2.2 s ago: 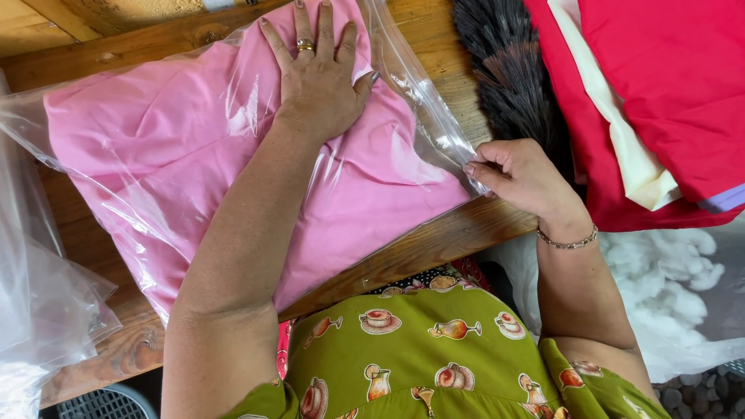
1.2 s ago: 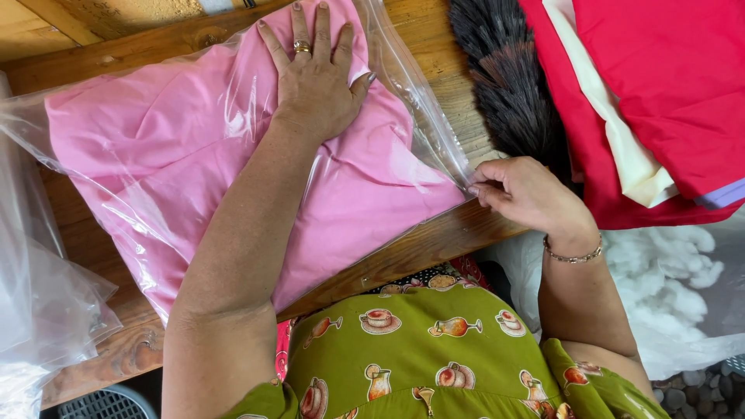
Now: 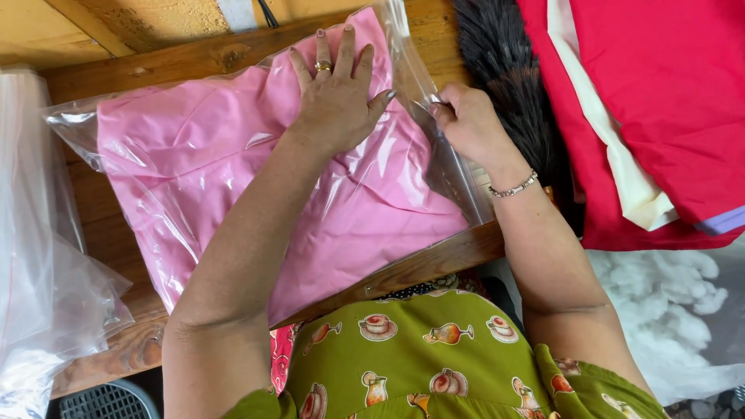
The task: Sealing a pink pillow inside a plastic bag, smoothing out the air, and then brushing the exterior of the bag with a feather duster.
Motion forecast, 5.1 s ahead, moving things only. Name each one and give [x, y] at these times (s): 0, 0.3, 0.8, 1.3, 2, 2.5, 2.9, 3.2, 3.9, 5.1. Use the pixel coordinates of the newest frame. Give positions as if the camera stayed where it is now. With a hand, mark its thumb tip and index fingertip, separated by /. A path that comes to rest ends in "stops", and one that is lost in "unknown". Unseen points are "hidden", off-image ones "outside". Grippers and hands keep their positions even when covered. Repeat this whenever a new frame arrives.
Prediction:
pink pillow in clear zip bag: [279, 175] [286, 176] [286, 176] [285, 179] [286, 181] [294, 183] [299, 184] [302, 189] [304, 183] [335, 164]
left hand: [394, 91]/[368, 44] [406, 105]/[376, 50] [406, 108]/[377, 52] [404, 110]/[378, 56] [412, 114]/[390, 61] [420, 125]/[396, 68] [423, 129]/[401, 73] [430, 137]/[409, 81] [428, 129]/[405, 74] [340, 148]/[299, 102]
right hand: [435, 109]/[440, 118] [430, 114]/[428, 103] [434, 98]/[431, 102] [416, 78]/[429, 84] [409, 47]/[415, 52] [408, 42]/[410, 36] [424, 29]/[423, 41] [437, 44]/[446, 65] [436, 71]/[433, 83] [473, 67]/[454, 75]

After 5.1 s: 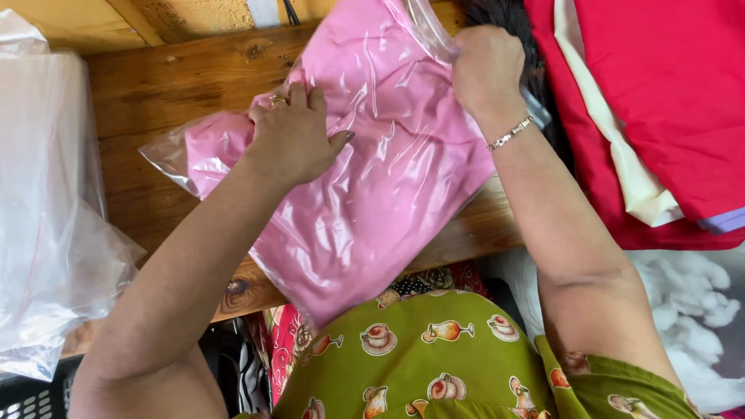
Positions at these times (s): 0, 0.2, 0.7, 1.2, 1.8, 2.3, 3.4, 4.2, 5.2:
pink pillow in clear zip bag: [347, 151] [362, 140] [345, 152] [346, 145] [351, 153] [356, 156] [352, 157] [345, 132] [346, 125]
left hand: [352, 133]/[316, 89] [364, 137]/[310, 102] [348, 158]/[281, 128] [336, 166]/[324, 123] [339, 93]/[327, 52] [333, 101]/[317, 62] [336, 105]/[302, 47] [385, 149]/[366, 99] [368, 201]/[356, 152]
right hand: [483, 66]/[465, 73] [440, 16]/[424, 22] [335, 64]/[331, 11] [347, 194]/[338, 145] [360, 83]/[371, 40] [342, 110]/[345, 64] [351, 99]/[357, 52] [332, 213]/[315, 164] [364, 213]/[351, 164]

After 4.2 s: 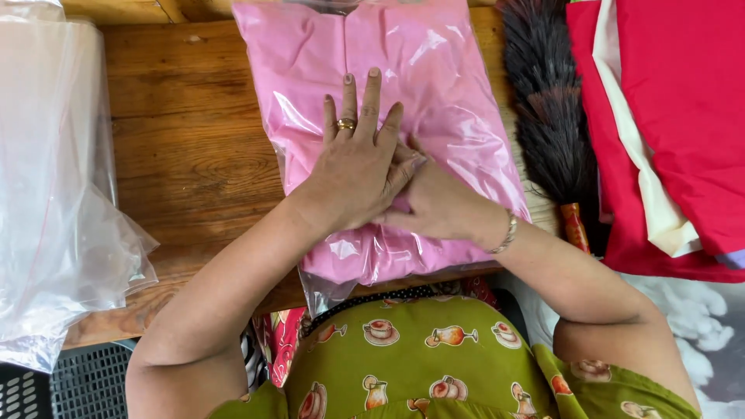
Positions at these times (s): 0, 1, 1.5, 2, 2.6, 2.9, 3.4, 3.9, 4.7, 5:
pink pillow in clear zip bag: [382, 137] [378, 128] [371, 147] [376, 146] [388, 152] stops
left hand: [424, 159]/[404, 105] [394, 208]/[386, 157] [362, 207]/[345, 185] [361, 111]/[340, 58] [378, 125]/[363, 69] [377, 127]/[365, 73] [362, 127]/[352, 71] [352, 99]/[338, 51] [361, 103]/[350, 50] [380, 106]/[373, 50]
right hand: [361, 220]/[345, 167] [388, 220]/[379, 169] [434, 215]/[426, 174] [390, 118]/[402, 67] [402, 139]/[414, 85] [370, 120]/[369, 74] [373, 121]/[377, 72] [369, 113]/[363, 64] [381, 120]/[394, 65] [377, 153]/[374, 107]

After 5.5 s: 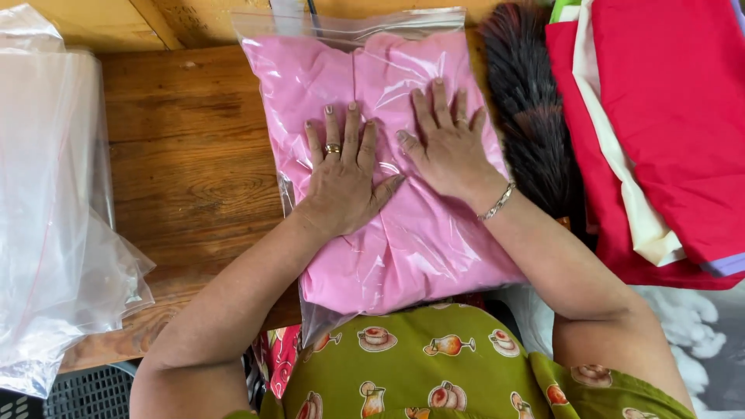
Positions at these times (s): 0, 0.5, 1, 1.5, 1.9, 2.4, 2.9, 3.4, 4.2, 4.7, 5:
pink pillow in clear zip bag: [382, 165] [382, 165] [385, 159] [382, 159] [379, 158] [383, 168] [385, 184] [395, 174] [387, 168] [397, 169] [393, 166]
left hand: [402, 179]/[371, 123] [400, 182]/[373, 124] [394, 166]/[368, 122] [392, 166]/[370, 113] [405, 198]/[383, 135] [365, 113]/[347, 68] [358, 123]/[344, 82] [369, 142]/[357, 96] [385, 143]/[369, 93] [375, 129]/[361, 88] [385, 140]/[367, 92]
right hand: [396, 137]/[413, 91] [395, 154]/[400, 111] [351, 246]/[347, 196] [379, 218]/[385, 191] [410, 197]/[400, 153] [402, 111]/[398, 61] [376, 149]/[374, 105] [382, 123]/[390, 77] [369, 203]/[382, 144] [372, 268]/[357, 234] [342, 288]/[336, 217]

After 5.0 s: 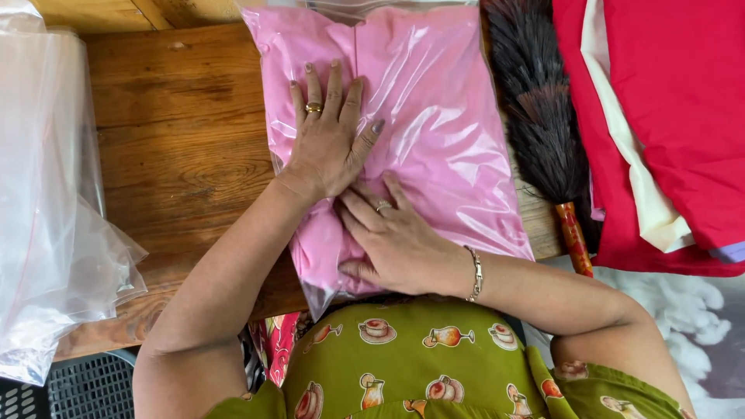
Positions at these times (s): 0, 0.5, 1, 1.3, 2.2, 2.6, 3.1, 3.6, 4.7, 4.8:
pink pillow in clear zip bag: [389, 149] [381, 143] [389, 140] [388, 152] [373, 146] [371, 141] [377, 149] [382, 151] stops
left hand: [380, 121]/[361, 71] [425, 185]/[399, 126] [420, 184]/[393, 115] [400, 200]/[374, 153] [394, 146]/[374, 87] [386, 139]/[337, 77] [369, 111]/[335, 54] [365, 121]/[346, 70] [366, 131]/[347, 71] [371, 124]/[347, 70]
right hand: [337, 275]/[331, 202] [414, 177]/[429, 117] [410, 190]/[420, 133] [437, 192]/[433, 133] [395, 178]/[410, 114] [386, 141]/[391, 85] [386, 103]/[382, 52] [387, 107]/[395, 55] [381, 115]/[376, 72] [417, 75]/[427, 35]

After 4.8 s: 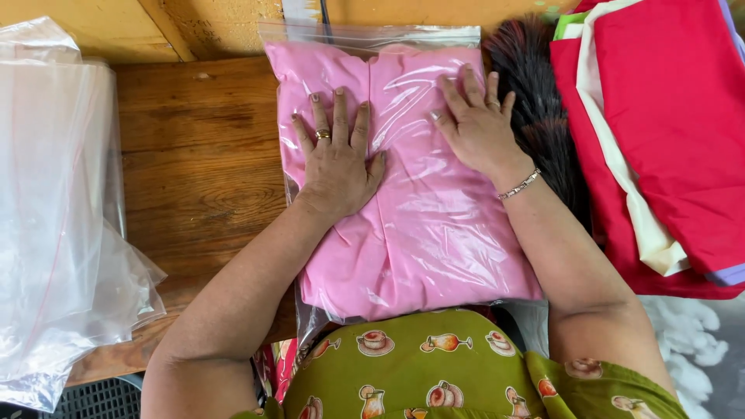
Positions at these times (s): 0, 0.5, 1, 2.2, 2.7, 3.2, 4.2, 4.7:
pink pillow in clear zip bag: [398, 177] [397, 173] [394, 173] [378, 176] [371, 177] [367, 184] [373, 181] [384, 187]
dark feather duster: [545, 149] [545, 149] [545, 149] [545, 149] [544, 145] [429, 158] [471, 165] [448, 160]
left hand: [387, 152]/[365, 102] [381, 155]/[362, 101] [380, 157]/[362, 100] [464, 192]/[424, 150] [420, 237]/[398, 173] [415, 278]/[399, 214] [378, 245]/[369, 204] [349, 233]/[345, 188]
right hand: [433, 109]/[440, 73] [423, 128]/[438, 83] [387, 195]/[382, 138] [465, 177]/[469, 142] [545, 162]/[550, 147] [445, 170]/[436, 155] [497, 185]/[483, 159] [472, 172]/[453, 150]

